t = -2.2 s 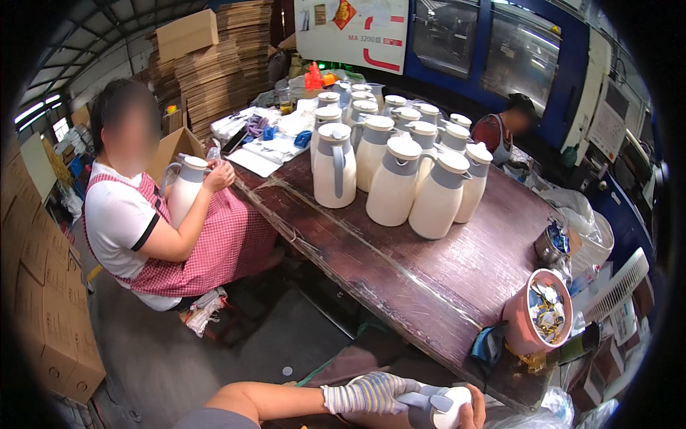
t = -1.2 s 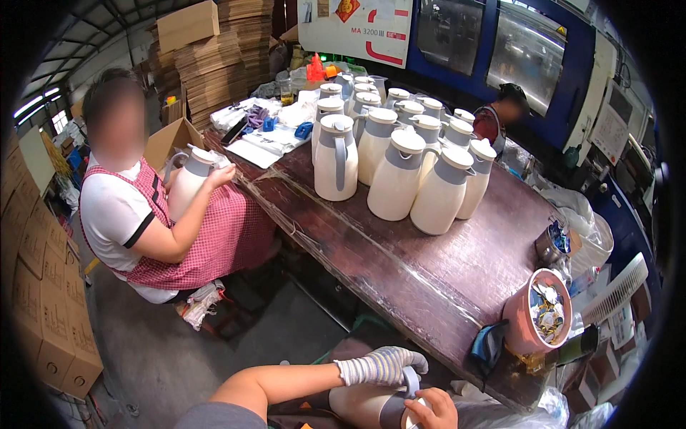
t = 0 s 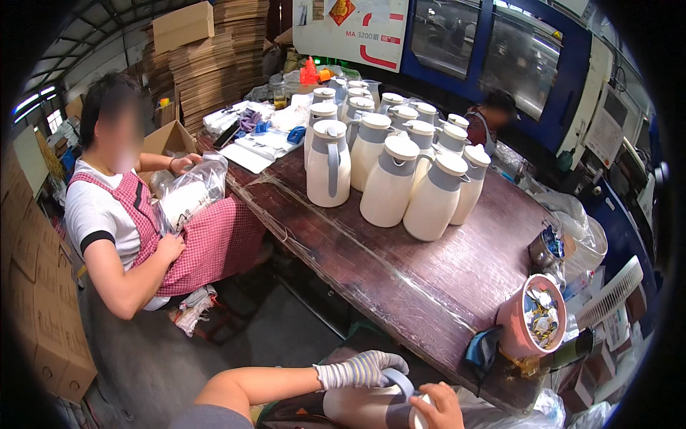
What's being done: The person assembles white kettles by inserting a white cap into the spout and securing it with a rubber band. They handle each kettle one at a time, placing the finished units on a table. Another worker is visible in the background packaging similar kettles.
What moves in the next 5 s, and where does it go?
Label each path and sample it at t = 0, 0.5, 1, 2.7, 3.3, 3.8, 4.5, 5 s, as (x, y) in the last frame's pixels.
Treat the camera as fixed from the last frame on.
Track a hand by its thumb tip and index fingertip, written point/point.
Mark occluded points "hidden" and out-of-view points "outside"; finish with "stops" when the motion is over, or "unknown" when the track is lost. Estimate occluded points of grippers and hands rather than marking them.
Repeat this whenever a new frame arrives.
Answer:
white kettle with grey handle: (370, 408) (374, 407) (363, 408) (403, 375) (396, 381) stops
white kettle lid: (420, 414) (435, 401) (413, 413) (440, 349) (436, 346) (436, 346) (433, 343) (439, 348)
round tag with gold band: hidden hidden hidden hidden hidden (543, 305) (487, 367) (391, 365)
left hand: (394, 387)/(407, 374) (400, 388)/(408, 374) (391, 385)/(405, 376) (437, 388)/(432, 394) (435, 384)/(430, 391) (432, 381)/(427, 389) (402, 370)/(410, 376) (395, 370)/(396, 367)
right hand: outside/(413, 398) (417, 421)/(427, 386) outside/(391, 416) (532, 323)/(531, 318) (533, 321)/(534, 312) (552, 305)/(551, 303) (491, 360)/(487, 360) (421, 392)/(417, 392)

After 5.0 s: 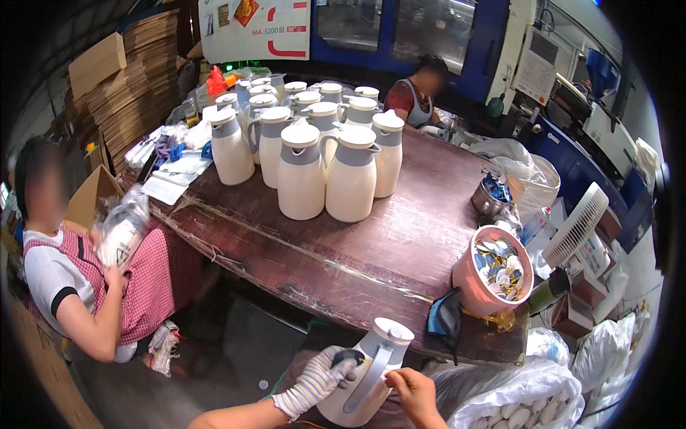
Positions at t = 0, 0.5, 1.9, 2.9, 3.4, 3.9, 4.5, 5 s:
white kettle with grey handle: (364, 375) (360, 372) (342, 377) (330, 376) (250, 260) (239, 215) (234, 155) (234, 155)
white kettle lid: (393, 329) (382, 330) (359, 333) (347, 335) (241, 214) (222, 174) (225, 123) (225, 123)
round tag with gold band: (348, 358) (377, 375) (371, 372) (381, 379) (235, 275) (227, 215) (230, 148) (230, 148)
left hand: (354, 362)/(355, 358) (361, 377)/(371, 363) (340, 368)/(342, 354) (324, 356)/(318, 340) (223, 249)/(209, 232) (220, 198)/(204, 191) (302, 264)/(299, 251) (324, 263)/(327, 249)
right hand: (390, 377)/(386, 378) (376, 386)/(377, 360) (371, 379)/(380, 376) (372, 386)/(382, 386) (369, 397)/(372, 386) (369, 398)/(370, 392) (390, 349)/(395, 348) (386, 326)/(390, 326)

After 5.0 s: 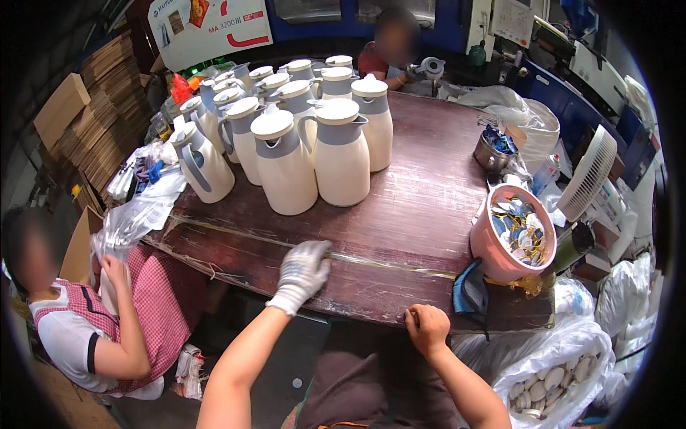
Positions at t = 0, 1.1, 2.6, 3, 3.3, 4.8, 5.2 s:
white kettle with grey handle: hidden hidden (415, 310) (402, 383) (416, 390) (379, 400) (386, 399)
white kettle lid: hidden hidden hidden hidden hidden (422, 397) (436, 391)
white kettle with grey handle: (342, 156) (307, 159) stops
left hand: (330, 258)/(330, 242) (337, 214)/(331, 186) (359, 293)/(351, 260) (379, 370)/(386, 358) (401, 384)/(407, 373) (395, 371)/(396, 358) (385, 384)/(393, 365)
right hand: (409, 313)/(414, 312) (409, 312)/(414, 314) (450, 339)/(464, 307) (543, 367)/(543, 365) (516, 366)/(528, 360) (410, 413)/(415, 381) (419, 411)/(422, 377)

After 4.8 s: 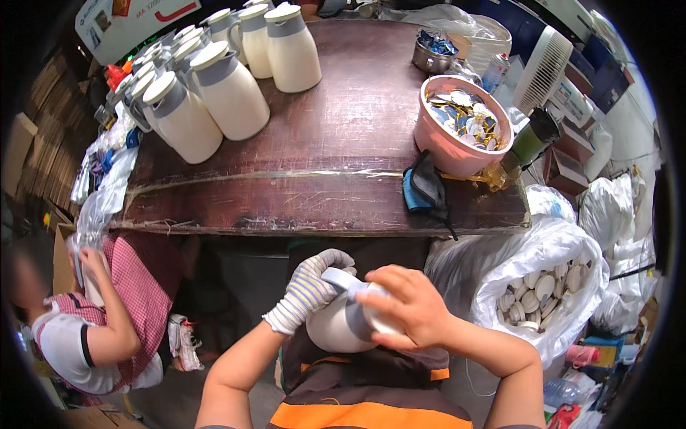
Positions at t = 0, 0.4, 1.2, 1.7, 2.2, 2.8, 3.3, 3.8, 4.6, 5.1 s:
white kettle with grey handle: (345, 320) (351, 317) (339, 333) (365, 291) (359, 273) (355, 275) (361, 277) (361, 277) (359, 308) (334, 281)
white kettle lid: (384, 307) (399, 299) (378, 333) (373, 244) (351, 217) (348, 213) (364, 215) (369, 209) (346, 230) (275, 231)
round tag with gold band: hidden hidden hidden hidden hidden (421, 190) (323, 254) (350, 262) (346, 264) hidden
blue and black cloth: (424, 189) (424, 189) (424, 189) (424, 189) (424, 189) (424, 189) (424, 189) (424, 189) (424, 189) (387, 245)
left hand: (354, 283)/(353, 269) (346, 299)/(350, 276) (343, 300)/(346, 292) (373, 321)/(379, 316) (368, 278)/(372, 278) (334, 255)/(349, 263) (324, 253)/(321, 253) (341, 275)/(333, 250) (330, 276)/(350, 279) (286, 231)/(303, 233)
right hand: (376, 329)/(369, 287) (386, 325)/(378, 283) (383, 378)/(355, 324) (442, 209)/(434, 177) (476, 125)/(476, 117) (444, 187)/(438, 187) (392, 269)/(384, 275) (354, 282)/(345, 264) (408, 228)/(414, 220) (396, 264)/(399, 237)

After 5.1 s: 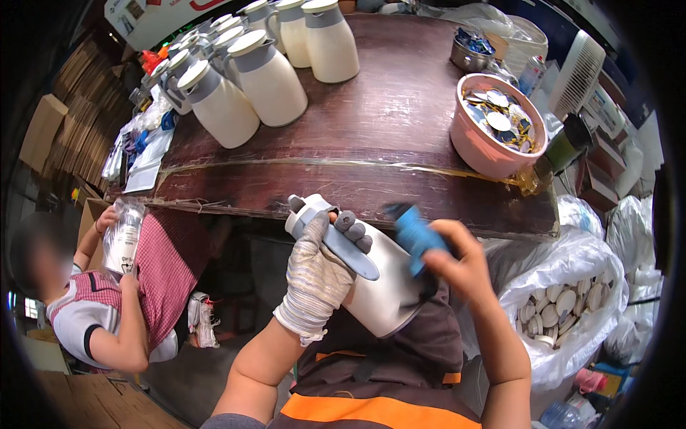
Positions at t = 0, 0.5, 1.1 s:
white kettle with grey handle: (359, 268) (354, 276) (359, 287)
white kettle lid: (305, 213) (311, 230) (319, 237)
blue and black cloth: (416, 238) (392, 283) (413, 288)
left hand: (317, 214)/(333, 218) (336, 217)/(347, 227) (333, 227)/(340, 240)
right hand: (423, 259)/(428, 231) (385, 293)/(385, 274) (409, 299)/(418, 276)

